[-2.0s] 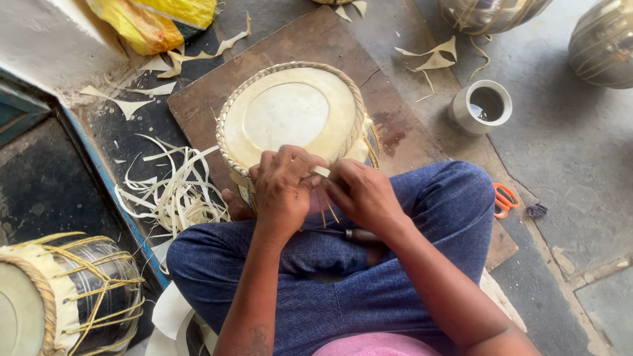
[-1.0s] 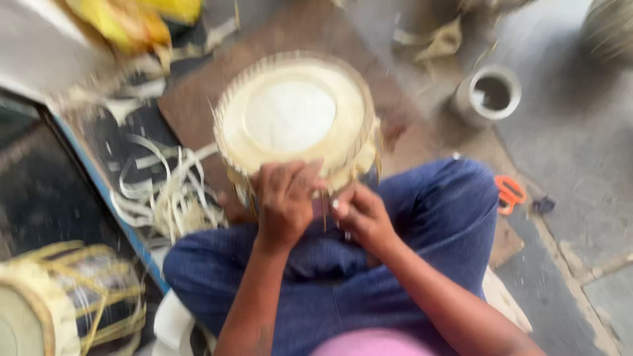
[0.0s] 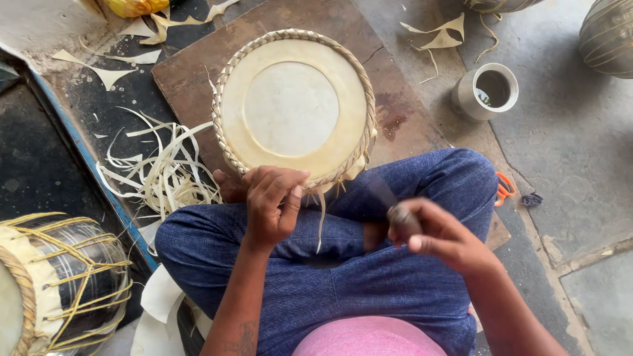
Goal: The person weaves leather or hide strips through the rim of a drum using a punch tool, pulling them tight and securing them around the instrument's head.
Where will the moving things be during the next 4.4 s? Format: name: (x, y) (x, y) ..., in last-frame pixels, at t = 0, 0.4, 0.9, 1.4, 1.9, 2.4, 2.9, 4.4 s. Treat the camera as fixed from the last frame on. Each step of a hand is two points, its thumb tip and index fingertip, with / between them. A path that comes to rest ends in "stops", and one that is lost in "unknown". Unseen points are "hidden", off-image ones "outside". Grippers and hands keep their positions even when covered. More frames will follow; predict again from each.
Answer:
wooden-handled awl: (398, 214) (364, 154) (353, 158) (457, 116) (518, 87) (512, 61) (333, 96) (279, 133)
left hand: (298, 186)/(304, 175) (298, 200)/(300, 199) (311, 194)/(314, 195) (305, 197)/(307, 195) (311, 201)/(310, 197) (317, 234)/(306, 221) (311, 160)/(306, 159) (291, 155)/(292, 142)
right hand: (402, 247)/(393, 218) (349, 179)/(353, 155) (342, 173)/(347, 158) (454, 136)/(467, 106) (516, 92)/(532, 74) (440, 80)/(456, 50) (342, 96)/(346, 82) (285, 66)/(296, 97)

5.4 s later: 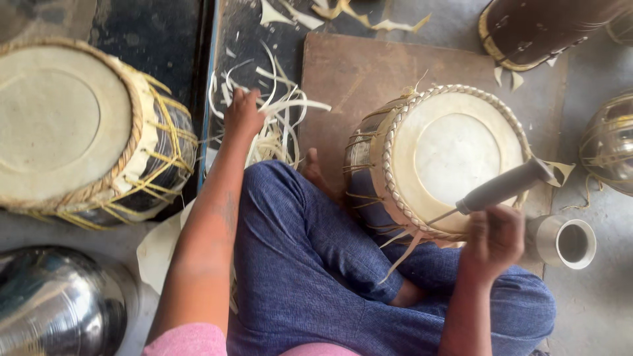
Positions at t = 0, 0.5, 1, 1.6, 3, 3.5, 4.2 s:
wooden-handled awl: (490, 194) (490, 194) (490, 194) (490, 194) (490, 194) (490, 194) (465, 180)
long pale hide strip: (287, 103) (279, 152) (382, 305) (492, 252) (388, 353) (357, 329) (326, 306)
left hand: (263, 109)/(257, 97) (261, 124)/(270, 113) (366, 294)/(372, 281) (364, 253)/(366, 240) (422, 292)/(418, 290) (372, 248)/(375, 247) (394, 223)/(398, 215)
right hand: (480, 212)/(488, 209) (476, 218)/(479, 213) (371, 256)/(366, 257) (501, 283)/(502, 272) (421, 311)/(427, 295) (446, 262)/(446, 267) (491, 139)/(489, 135)

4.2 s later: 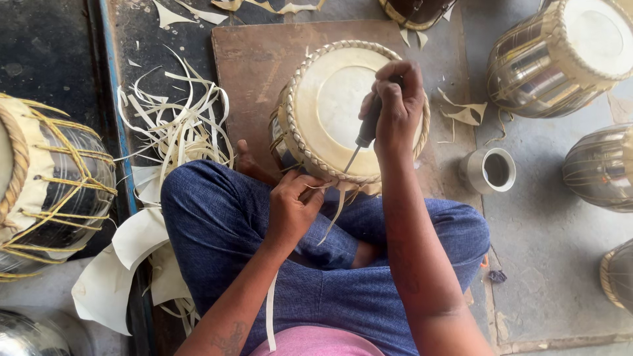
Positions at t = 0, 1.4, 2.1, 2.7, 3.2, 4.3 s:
wooden-handled awl: (369, 127) (454, 63) (364, 252) hidden hidden hidden
long pale hide strip: (272, 287) (353, 169) (347, 161) (378, 206) (371, 187) (400, 137)
left hand: (322, 188)/(324, 179) (337, 186)/(353, 185) (323, 210)/(321, 208) (327, 209)/(330, 209) (328, 204)/(330, 210) (325, 184)/(332, 190)
right hand: (385, 82)/(382, 78) (488, 22)/(457, 29) (362, 190)/(370, 175) (342, 178)/(348, 170) (348, 164)/(351, 166) (338, 262)/(338, 260)

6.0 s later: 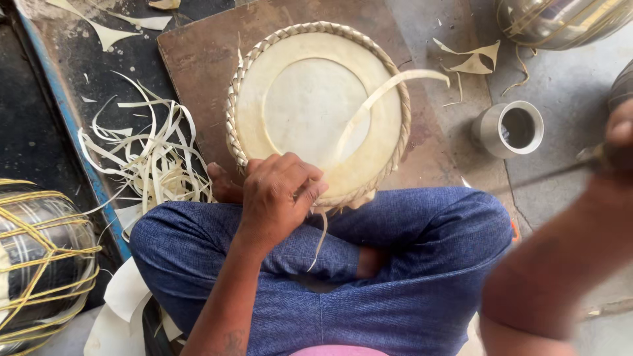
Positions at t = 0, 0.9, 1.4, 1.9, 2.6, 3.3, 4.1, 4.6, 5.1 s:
wooden-handled awl: (593, 158) (335, 136) (332, 138) (330, 140) (331, 143) (331, 143) (331, 143) (323, 145) (323, 143)
long pale hide strip: (373, 99) (373, 99) (373, 99) (373, 99) (373, 99) (377, 96) (379, 99) (389, 98) (389, 98)
drum with braided rim: (318, 116) (318, 116) (321, 102) (321, 108) (324, 122) stops
short thin hide lace: (321, 240) (321, 240) (321, 240) (321, 240) (321, 240) (321, 242) (294, 211) stops
left hand: (326, 185)/(317, 179) (315, 176)/(321, 153) (311, 167)/(309, 148) (305, 158)/(307, 143) (282, 185)/(284, 172) (311, 222)/(319, 222) (309, 214)/(313, 211) stops
right hand: outside/(620, 110) (355, 94)/(370, 81) (322, 95)/(318, 99) (325, 67)/(319, 94) (367, 126)/(373, 110) (328, 251)/(325, 247) (351, 175)/(362, 165) (304, 86)/(305, 79) (307, 86)/(307, 74)

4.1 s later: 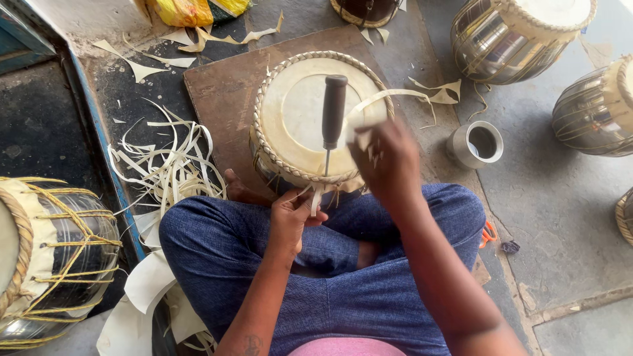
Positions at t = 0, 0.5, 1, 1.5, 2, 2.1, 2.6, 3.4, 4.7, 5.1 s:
wooden-handled awl: (332, 122) (327, 130) (327, 128) (327, 128) (327, 128) (327, 129) (334, 127) (322, 105) (360, 224) (360, 224)
long pale hide strip: (364, 103) (371, 102) (371, 101) (370, 100) (370, 100) (370, 101) (375, 97) (357, 98) stops
drum with braided rim: (321, 121) (321, 121) (321, 121) (321, 121) (321, 121) (321, 121) (321, 121) (319, 106) (332, 113) (335, 115)
short thin hide lace: (303, 193) (302, 195) (303, 192) (303, 191) (305, 189) (305, 190) (306, 192) hidden (344, 182) (355, 170)
left hand: (315, 196)/(318, 195) (314, 195)/(316, 194) (316, 194)/(316, 192) (314, 193)/(314, 192) (323, 191)/(320, 189) (324, 191)/(321, 189) (323, 188)/(316, 191) (339, 166)/(345, 156) (341, 175)/(335, 166) (341, 184)/(340, 168)
right hand: (350, 143)/(357, 135) (313, 85)/(314, 79) (315, 85)/(315, 77) (315, 83)/(315, 76) (315, 82)/(316, 76) (315, 83)/(316, 76) (328, 84)/(332, 81) (319, 64)/(320, 36) (350, 168)/(351, 159) (362, 151)/(365, 153)

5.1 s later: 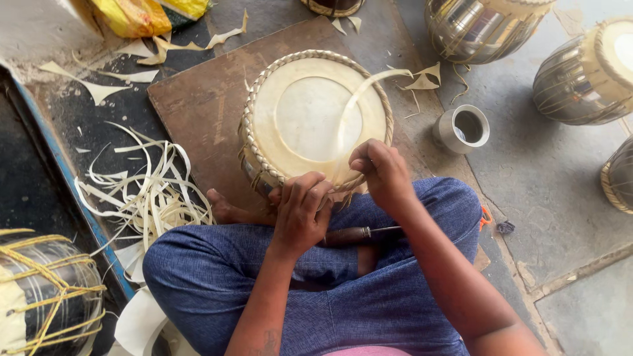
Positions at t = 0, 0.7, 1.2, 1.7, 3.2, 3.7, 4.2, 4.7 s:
wooden-handled awl: (356, 234) (356, 234) (356, 234) (354, 244) (418, 192) (415, 222) (391, 250) (371, 263)
long pale hide strip: (348, 109) (348, 109) (348, 109) (348, 109) (348, 109) (348, 109) (348, 109) (437, 172)
drum with braided rim: (316, 125) (315, 123) (318, 127) (309, 142) (312, 130) (306, 125) (317, 126) (317, 141)
short thin hide lace: (344, 183) (367, 176) (364, 177) hidden hidden hidden hidden hidden
left hand: (331, 199)/(329, 184) (337, 194)/(327, 183) (339, 198)/(327, 196) (339, 214)/(329, 209) (351, 208)/(349, 204) (347, 203)/(346, 203) (353, 200)/(347, 198) (351, 189)/(347, 187)
right hand: (350, 162)/(353, 164) (344, 185)/(348, 172) (349, 172)/(354, 171) (356, 256)/(350, 236) (435, 220)/(419, 188) (431, 253)/(412, 218) (402, 245)/(379, 230) (388, 244)/(371, 234)

